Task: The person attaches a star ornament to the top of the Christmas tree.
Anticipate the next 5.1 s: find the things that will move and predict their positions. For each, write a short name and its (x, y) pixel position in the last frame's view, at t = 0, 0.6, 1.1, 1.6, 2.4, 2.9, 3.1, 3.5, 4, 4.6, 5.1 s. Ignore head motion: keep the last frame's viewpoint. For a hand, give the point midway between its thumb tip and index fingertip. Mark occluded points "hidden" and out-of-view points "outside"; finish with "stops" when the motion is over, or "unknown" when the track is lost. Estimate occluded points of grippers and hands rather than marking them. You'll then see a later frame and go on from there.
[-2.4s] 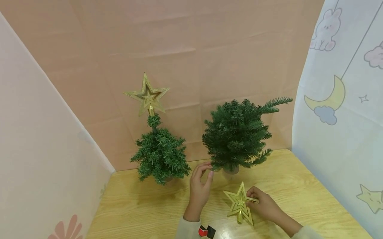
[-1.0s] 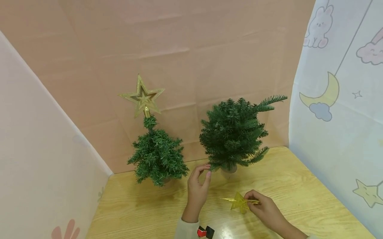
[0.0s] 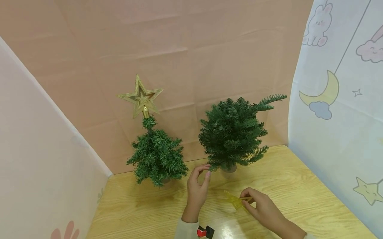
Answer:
shiny gold star tree topper: (237, 200) (237, 195) (237, 193) (239, 189) (239, 153) (247, 121) (247, 115) (248, 112) (248, 110) (244, 106) (242, 102)
right hand: (245, 204) (245, 196) (249, 189) (251, 187) (253, 154) (263, 120) (263, 114) (264, 111) (263, 107) (261, 103) (260, 99)

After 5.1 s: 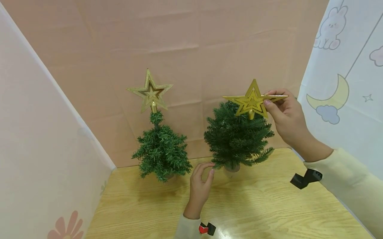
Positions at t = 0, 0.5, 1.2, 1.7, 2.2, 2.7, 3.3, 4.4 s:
shiny gold star tree topper: (253, 102) (249, 100) (246, 95) (246, 90) (246, 89) (245, 90) (244, 92) (244, 95)
right hand: (271, 98) (267, 97) (264, 92) (263, 88) (262, 87) (262, 88) (261, 89) (260, 93)

